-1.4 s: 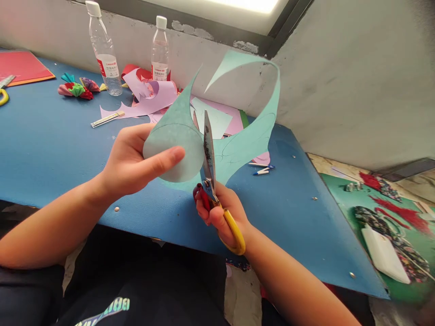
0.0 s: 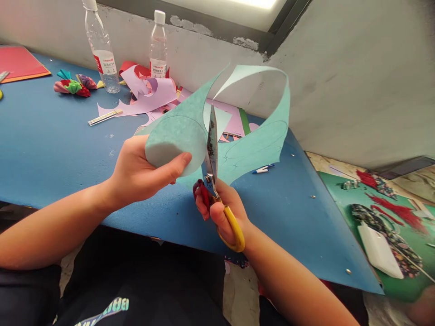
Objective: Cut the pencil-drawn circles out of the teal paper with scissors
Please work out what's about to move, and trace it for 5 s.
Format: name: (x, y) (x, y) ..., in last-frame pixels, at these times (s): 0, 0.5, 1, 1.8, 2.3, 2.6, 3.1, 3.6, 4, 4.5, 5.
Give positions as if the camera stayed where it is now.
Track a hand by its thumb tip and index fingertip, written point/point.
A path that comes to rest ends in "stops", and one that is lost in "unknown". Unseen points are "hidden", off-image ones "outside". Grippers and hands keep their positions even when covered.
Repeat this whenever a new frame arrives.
teal paper sheet with drawn circles: (247, 149) (244, 150) (234, 149) (218, 150) (221, 153) (219, 154) (193, 181) (187, 186) (186, 189) stops
teal paper circle: (176, 146) (176, 146) (175, 143) (172, 138) (177, 142) (176, 141) (175, 140) (174, 137) (177, 143) (176, 139) (175, 139)
left hand: (193, 163)/(169, 178) (191, 165)/(170, 177) (194, 166)/(167, 178) (210, 157)/(165, 171) (187, 156)/(161, 174) (196, 158)/(161, 174) (202, 158)/(161, 171) (207, 153)/(163, 167) (200, 160)/(163, 169) (195, 155)/(163, 171) (201, 154)/(163, 169)

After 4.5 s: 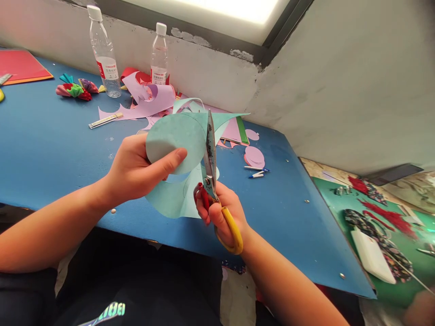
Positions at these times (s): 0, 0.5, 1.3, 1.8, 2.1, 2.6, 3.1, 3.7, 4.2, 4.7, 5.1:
left hand: (194, 159)/(163, 173) (199, 158)/(162, 171) (200, 166)/(165, 176) (192, 161)/(164, 172) (197, 158)/(164, 171) (191, 159)/(166, 174) (191, 156)/(164, 173) (192, 156)/(163, 171) (207, 161)/(165, 174) (203, 160)/(164, 171) (196, 151)/(162, 169)

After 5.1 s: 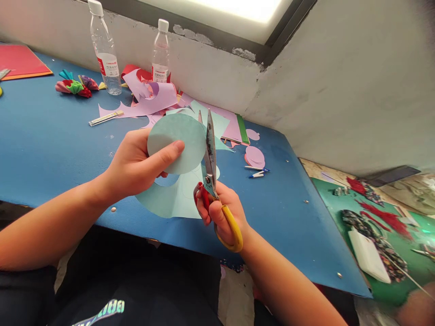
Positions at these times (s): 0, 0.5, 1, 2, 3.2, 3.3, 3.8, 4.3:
left hand: (198, 149)/(163, 167) (196, 159)/(166, 173) (194, 154)/(164, 171) (199, 157)/(161, 168) (199, 155)/(161, 165) (199, 154)/(160, 165) (197, 150)/(159, 165) (190, 148)/(160, 167)

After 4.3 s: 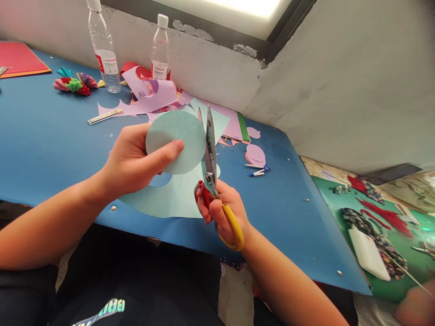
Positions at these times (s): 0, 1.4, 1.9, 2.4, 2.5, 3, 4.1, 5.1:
scissors with red and yellow handles: (211, 184) (210, 185) (210, 182) (213, 172) (213, 169) (208, 194) (265, 206) (287, 213)
teal paper sheet with drawn circles: (175, 194) (175, 192) (174, 188) (174, 188) (174, 188) (174, 188) (213, 214) (217, 216)
teal paper circle: (175, 142) (172, 137) (170, 136) (171, 139) (168, 141) (167, 145) (185, 156) (185, 156)
left hand: (190, 146)/(160, 166) (188, 142)/(160, 162) (185, 138)/(159, 158) (173, 142)/(166, 143) (169, 145)/(166, 139) (163, 148)/(168, 131) (187, 172)/(185, 160) (203, 221)/(196, 182)
right hand: (209, 203)/(198, 201) (207, 200)/(197, 201) (207, 197)/(200, 200) (202, 181)/(205, 190) (203, 177)/(207, 188) (192, 204)/(212, 208) (247, 211)/(261, 213) (280, 217)/(269, 217)

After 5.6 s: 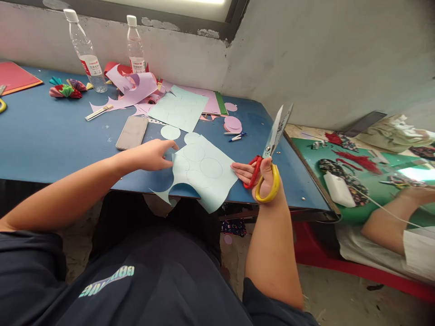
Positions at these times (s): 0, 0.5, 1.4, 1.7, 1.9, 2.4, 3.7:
scissors with red and yellow handles: (269, 156) (275, 155) (205, 104) (182, 134) (182, 134) (195, 123) (206, 116)
teal paper sheet with drawn circles: (203, 170) (202, 171) (146, 91) (110, 61) (118, 70) (173, 85) (191, 92)
left hand: (171, 167)/(176, 153) (183, 160)/(178, 165) (141, 80)/(135, 66) (114, 64)/(100, 36) (121, 71)/(112, 51) (157, 122)/(144, 82) (166, 138)/(173, 113)
right hand: (267, 155)/(250, 166) (276, 155)/(248, 165) (190, 117)/(197, 122) (174, 144)/(181, 145) (177, 142)/(180, 146) (188, 127)/(188, 138) (200, 116)/(197, 130)

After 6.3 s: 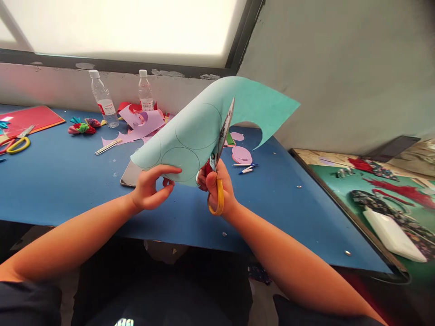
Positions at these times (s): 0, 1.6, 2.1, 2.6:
left hand: (171, 187)/(181, 173) (173, 189)/(169, 189) stops

